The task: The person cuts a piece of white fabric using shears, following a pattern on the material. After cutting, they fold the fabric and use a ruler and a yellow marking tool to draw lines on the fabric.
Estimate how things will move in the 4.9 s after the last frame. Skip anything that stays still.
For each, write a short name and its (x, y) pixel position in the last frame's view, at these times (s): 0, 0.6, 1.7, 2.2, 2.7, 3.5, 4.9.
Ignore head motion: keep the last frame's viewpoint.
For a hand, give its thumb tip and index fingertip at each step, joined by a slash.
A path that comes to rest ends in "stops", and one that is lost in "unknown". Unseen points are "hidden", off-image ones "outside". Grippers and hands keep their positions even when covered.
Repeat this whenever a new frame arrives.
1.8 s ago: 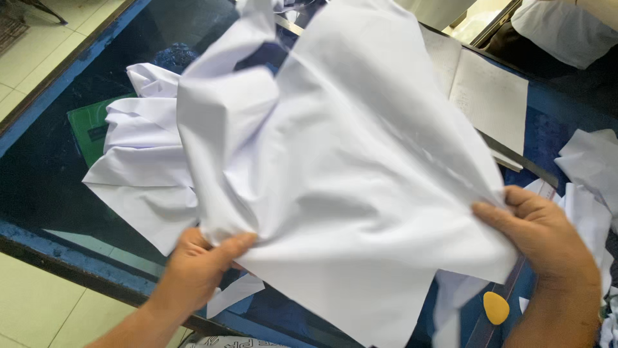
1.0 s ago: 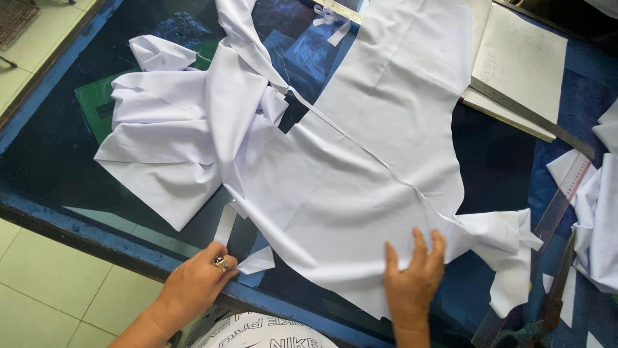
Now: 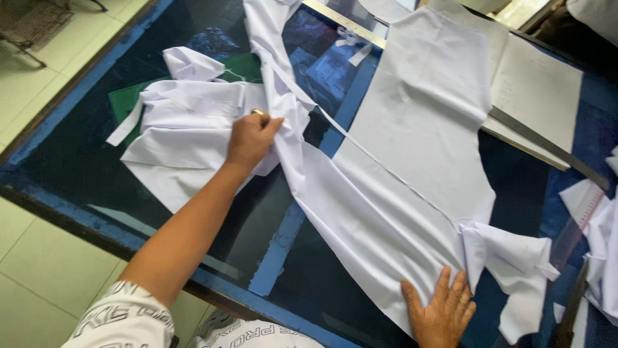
large white fabric piece: (401, 169) (387, 195) (387, 213) (371, 227) (347, 220) (316, 196) (318, 230)
left hand: (280, 122)/(264, 139) (202, 156)/(200, 146) (219, 198)/(226, 188) (216, 189)/(208, 161) (325, 272)/(325, 263) (237, 288)/(224, 286) (206, 211)/(220, 195)

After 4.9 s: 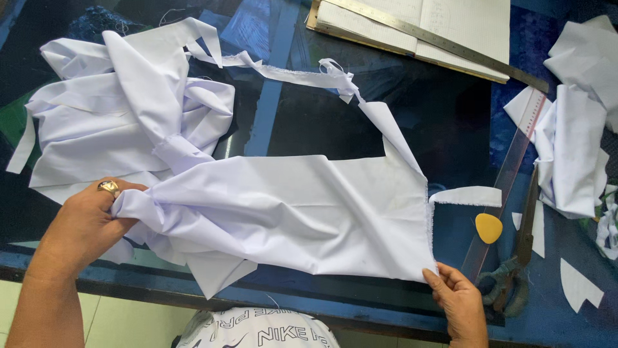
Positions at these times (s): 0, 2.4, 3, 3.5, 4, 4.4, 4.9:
large white fabric piece: (270, 208) (343, 75) (272, 141) (270, 125) (266, 162) (258, 169) (274, 181)
left hand: (137, 221)/(149, 200) (89, 5)/outside (166, 197)/(176, 178) (260, 179)/(271, 162) (135, 189)/(143, 191) (180, 214)/(200, 199) (290, 174)/(289, 142)
right hand: (428, 276)/(430, 270) (514, 179)/(510, 183) (399, 268)/(399, 274) (445, 253)/(442, 263) unknown

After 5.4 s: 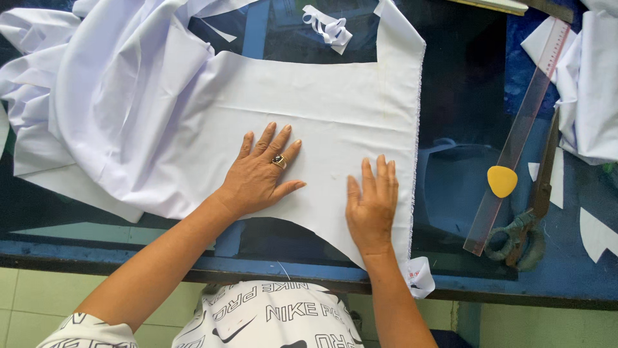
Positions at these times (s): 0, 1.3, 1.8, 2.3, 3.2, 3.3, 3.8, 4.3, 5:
large white fabric piece: (251, 126) (244, 126) (244, 126) (244, 126) (254, 133) (253, 131) (265, 131) (269, 135) (244, 127)
clear plastic ruler with red markings: (517, 137) (517, 137) (535, 148) (566, 203) stops
yellow tailor's chalk: (501, 181) (502, 177) (497, 171) (465, 199) stops
left hand: (305, 190)/(301, 149) (333, 203)/(332, 159) (369, 252)/(375, 232) (403, 257)/(400, 255) (402, 253)/(421, 215) (402, 253)/(420, 215) (406, 253)/(421, 215) (406, 253)/(420, 216) (379, 252)/(400, 227)
right hand: (347, 184)/(360, 165) (491, 188)/(514, 188) (485, 173)/(497, 179) (460, 194)/(470, 197) (423, 271)/(430, 274) (407, 296)/(418, 294) (422, 337)/(428, 299) outside/(433, 333) (451, 213)/(479, 203)

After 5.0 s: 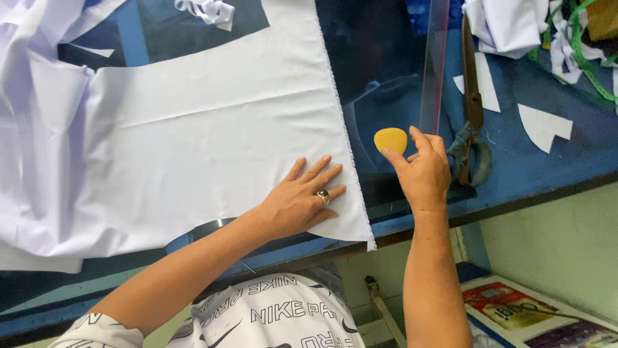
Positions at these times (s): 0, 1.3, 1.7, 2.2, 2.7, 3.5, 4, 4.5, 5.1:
clear plastic ruler with red markings: (434, 72) (309, 136) (329, 157) (331, 153) (330, 148) (332, 150) (330, 145) (330, 149) (331, 160)
yellow tailor's chalk: (390, 141) (380, 250) (375, 267) (379, 262) (383, 259) (341, 77) (327, 43) (354, 166) (397, 263)
left hand: (331, 218)/(344, 187) (291, 150)/(278, 116) (327, 157)/(323, 121) (336, 171)/(329, 116) stops
right hand: (389, 156)/(413, 137) (386, 256)/(383, 253) (380, 273)/(379, 271) (383, 269)/(384, 268) (387, 266)/(387, 265) (341, 88)/(346, 100) (328, 57)/(334, 64) (353, 179)/(364, 184) (398, 268)/(399, 260)

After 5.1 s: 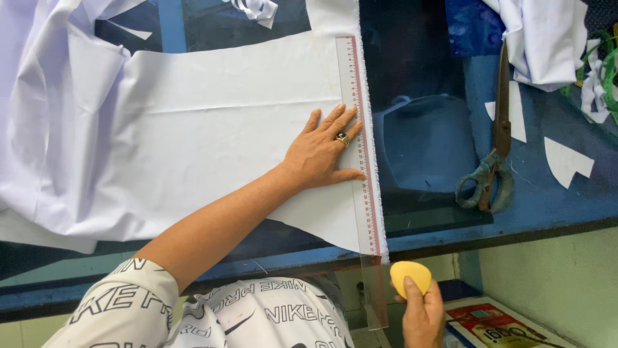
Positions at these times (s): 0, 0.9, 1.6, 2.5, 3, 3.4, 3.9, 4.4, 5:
clear plastic ruler with red markings: (360, 169) (286, 202) (288, 216) (307, 221) (311, 215) (316, 219) (306, 220) stops
yellow tailor's chalk: (410, 278) (412, 154) (414, 169) (501, 138) (485, 195) (489, 192) (486, 195) stops
left hand: (366, 183)/(362, 125) (223, 228)/(216, 217) (222, 235)/(216, 227) (258, 238)/(245, 231) (172, 240)/(150, 237) (170, 241)/(157, 242) stops
right hand: (410, 283)/(410, 275) (414, 162)/(413, 161) (413, 174)/(414, 172) (499, 142)/(505, 139) (484, 199)/(490, 194) (491, 197)/(492, 194) (489, 202)/(488, 196) stops

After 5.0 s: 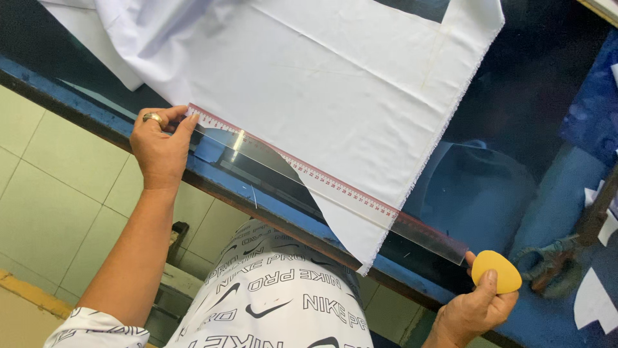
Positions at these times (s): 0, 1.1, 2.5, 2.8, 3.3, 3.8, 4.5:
clear plastic ruler with red markings: (323, 184) (321, 182) (317, 180) (300, 168) (319, 179) (320, 183) (326, 186)
yellow tailor's chalk: (496, 272) (496, 272) (340, 165) (298, 145) (347, 177) (444, 214) (491, 264)
left hand: (193, 120)/(185, 111) (195, 118)/(186, 110) (320, 204)/(321, 182) (322, 202)/(317, 187) (320, 202)/(317, 184) (311, 193)/(310, 183) (197, 130)/(184, 118)
right hand: (493, 280)/(498, 271) (495, 280)/(498, 273) (341, 173)/(343, 168) (303, 155)/(304, 152) (351, 185)/(351, 182) (445, 226)/(451, 222) (489, 271)/(489, 277)

